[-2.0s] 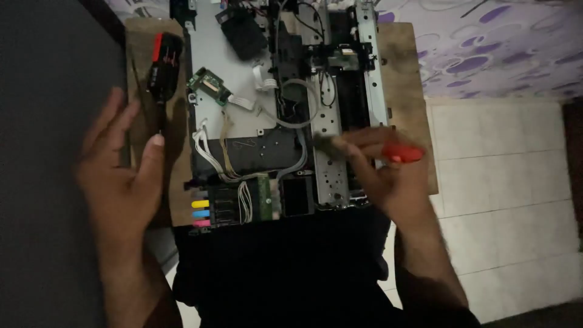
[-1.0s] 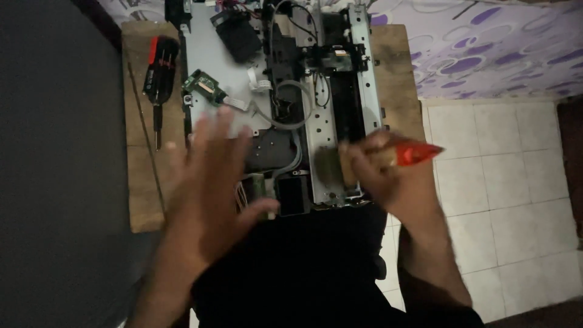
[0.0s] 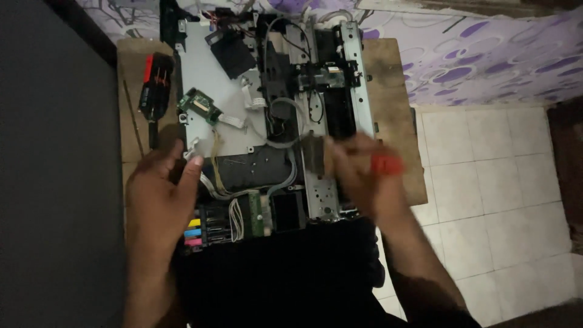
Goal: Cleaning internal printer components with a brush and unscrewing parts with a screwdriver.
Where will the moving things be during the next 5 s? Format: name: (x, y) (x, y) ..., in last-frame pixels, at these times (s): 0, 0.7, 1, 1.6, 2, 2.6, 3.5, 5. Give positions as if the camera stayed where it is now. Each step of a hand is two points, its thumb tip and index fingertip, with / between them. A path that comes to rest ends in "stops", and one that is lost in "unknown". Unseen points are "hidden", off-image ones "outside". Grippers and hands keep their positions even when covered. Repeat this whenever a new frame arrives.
paintbrush with red-tipped wooden handle: (351, 159) (439, 143) (422, 183) (428, 150) (418, 130) (435, 164) (371, 169) (367, 184)
left hand: (199, 161)/(181, 146) (201, 171)/(179, 142) (202, 173)/(177, 147) (199, 173)/(172, 147) (194, 172)/(184, 146) (192, 173)/(187, 147) (198, 165)/(188, 144) (202, 168)/(188, 143)
right hand: (329, 148)/(338, 174) (414, 142)/(413, 144) (397, 177)/(402, 183) (400, 141)/(407, 141) (400, 125)/(404, 129) (410, 168)/(410, 168) (343, 169)/(349, 177) (339, 186)/(345, 190)

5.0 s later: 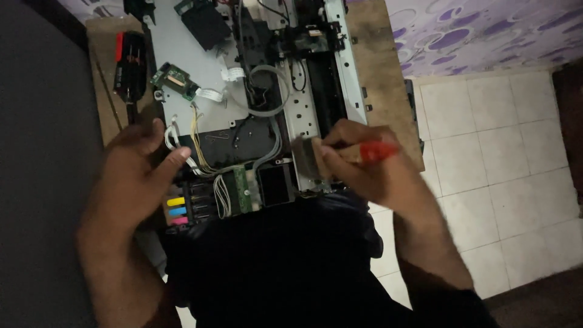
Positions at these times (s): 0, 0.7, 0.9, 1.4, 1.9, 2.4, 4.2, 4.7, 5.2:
paintbrush with red-tipped wooden handle: (346, 155) (338, 144) (341, 107) (338, 129) (439, 147) (357, 230) (435, 169) (434, 151) (418, 144)
left hand: (181, 155)/(166, 132) (184, 159)/(164, 113) (187, 158)/(165, 125) (181, 153)/(168, 116) (284, 234)/(296, 213) (373, 216)/(384, 210) (272, 290)/(254, 302) (88, 97)/(82, 84) (90, 93)/(87, 77)
right hand: (318, 160)/(325, 163) (311, 140)/(318, 147) (314, 105)/(322, 116) (314, 122)/(325, 137) (403, 120)/(417, 104) (319, 208)/(327, 202) (458, 177)/(459, 174) (444, 140)/(438, 149) (425, 144)/(432, 136)

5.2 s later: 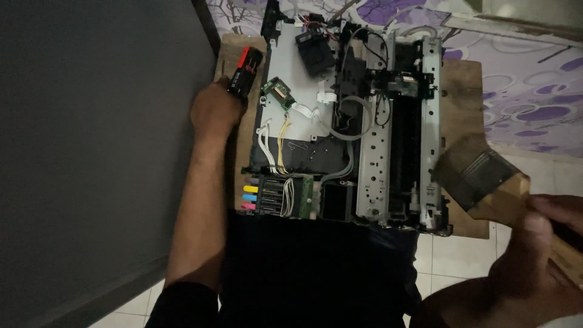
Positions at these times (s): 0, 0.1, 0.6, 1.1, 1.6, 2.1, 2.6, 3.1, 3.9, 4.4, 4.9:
paintbrush with red-tipped wooden handle: (519, 211) (515, 210) (475, 199) (442, 184) (422, 178) (428, 202) (449, 183) (453, 202) outside (476, 298) (487, 284)
open printer chassis: (344, 124) (344, 124) (344, 124) (344, 124) (344, 124) (344, 124) (344, 124) (344, 124) (352, 142) (382, 155) (400, 172)
thin metal rod: hidden hidden (232, 103) (224, 125) stops
left hand: (228, 95)/(228, 83) (228, 95)/(228, 84) (233, 123)/(231, 103) (260, 133)/(260, 127) (263, 131)/(264, 131) (262, 130)/(258, 119) (266, 128)/(262, 121) (266, 126)/(268, 125) (273, 134)/(277, 143) (314, 181)/(314, 168) (368, 258)/(360, 207)
right hand: (527, 213)/(538, 208) (524, 210)/(538, 206) (452, 184)/(463, 180) (415, 168)/(418, 175) (405, 157)/(404, 169) (406, 183)/(408, 188) (422, 170)/(425, 173) (424, 184)/(429, 190) outside (473, 270)/(471, 243) (492, 250)/(479, 242)

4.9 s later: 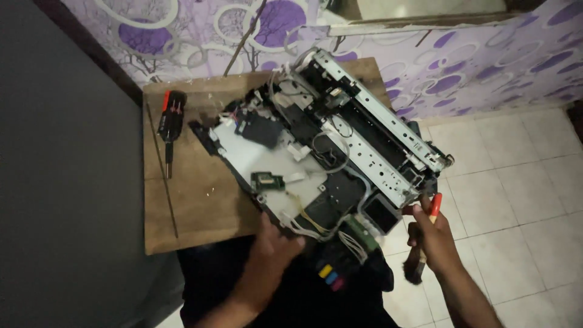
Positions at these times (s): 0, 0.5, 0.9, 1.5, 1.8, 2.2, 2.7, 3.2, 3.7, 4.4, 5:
paintbrush with red-tipped wooden handle: (424, 239) (449, 224) (458, 211) (436, 151) (428, 139) (446, 157) (474, 172) (497, 200) (500, 191) (299, 51) (289, 51)
open printer chassis: (321, 159) (330, 169) (329, 169) (313, 171) (308, 173) (302, 160) stops
black printhead carriage: (333, 102) (333, 102) (333, 102) (333, 102) (333, 102) (333, 102) (333, 102) (278, 100) (275, 96) (126, 111) (175, 128)
left hand: (299, 243)/(288, 200) (211, 215)/(200, 220) (212, 178)/(216, 160) (204, 233)/(192, 211) (178, 244)/(180, 225) (143, 218)/(152, 202) (274, 119)/(242, 116) (291, 121)/(259, 113) (285, 116)/(257, 114) (160, 161)/(184, 138) (190, 179)/(208, 148)
right hand: (420, 208)/(411, 204) (449, 194)/(440, 187) (452, 185)/(447, 181) (430, 144)/(421, 144) (421, 129)/(413, 131) (431, 140)/(424, 132) (480, 146)/(468, 129) (520, 180)/(505, 159) (533, 173)/(514, 157) (279, 67)/(286, 61) (276, 67)/(289, 71)

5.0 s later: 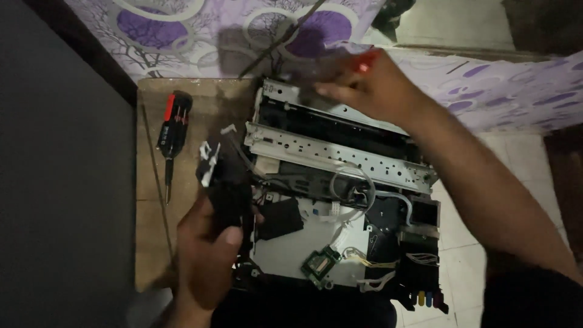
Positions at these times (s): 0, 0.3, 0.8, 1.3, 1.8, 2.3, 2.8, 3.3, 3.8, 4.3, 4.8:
paintbrush with red-tipped wooden handle: (339, 77) (406, 89) (427, 98) (462, 115) (374, 144) (377, 130) (452, 151) (407, 130) (394, 248) (353, 234) (387, 218)
black printhead carriage: (228, 187) (233, 197) (235, 200) (235, 205) (242, 207) (245, 213) (226, 220) (216, 229) (242, 227) (245, 231) (247, 231)
left hand: (232, 238)/(248, 195) (243, 238)/(252, 208) (237, 255)/(257, 216) (243, 252)/(249, 199) (254, 249)/(257, 199) (252, 261)/(252, 203) (234, 263)/(238, 209) (233, 280)/(229, 218) (255, 272)/(251, 215) (254, 276)/(254, 222) (258, 275)/(257, 223)
right hand: (323, 94)/(335, 99) (391, 103)/(402, 100) (405, 112)/(397, 103) (438, 124)/(432, 116) (359, 155)/(355, 148) (362, 149)/(354, 144) (434, 169)/(421, 158) (387, 139)/(384, 145) (405, 244)/(383, 230) (361, 229)/(362, 225) (396, 224)/(384, 215)

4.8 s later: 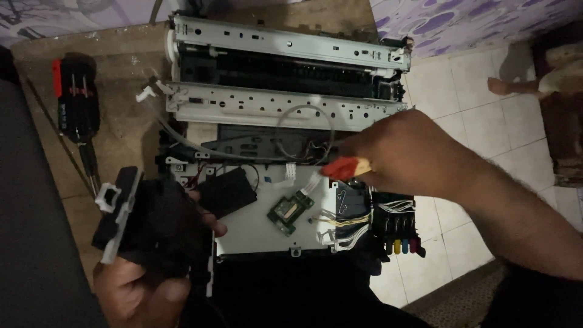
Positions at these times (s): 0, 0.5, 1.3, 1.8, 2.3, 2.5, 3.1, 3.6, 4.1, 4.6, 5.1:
paintbrush with red-tipped wooden handle: (353, 166) (367, 165) (354, 173) (370, 163) (514, 166) (443, 64) (298, 72) (282, 75) (330, 66) (434, 74) (443, 100)
black printhead carriage: (153, 226) (157, 223) (159, 220) (164, 226) (150, 214) (132, 218) (74, 229) (88, 230) (88, 227) (117, 219) (121, 223)
left hand: (182, 275)/(183, 204) (184, 276)/(179, 200) (184, 269)/(185, 205) (188, 276)/(183, 206) (172, 272)/(168, 196) (158, 276)/(157, 207) (104, 285)/(115, 212) (129, 285)/(123, 232) (146, 273)/(144, 198) (159, 271)/(153, 189) (169, 281)/(164, 188)
right hand: (364, 172)/(350, 163) (384, 172)/(355, 159) (358, 176)/(345, 168) (388, 172)/(359, 157) (479, 147)/(410, 140) (405, 64)/(377, 85) (275, 96)/(262, 81) (268, 100)/(249, 83) (306, 93)/(295, 79) (396, 103)/(392, 75) (408, 118)/(406, 98)

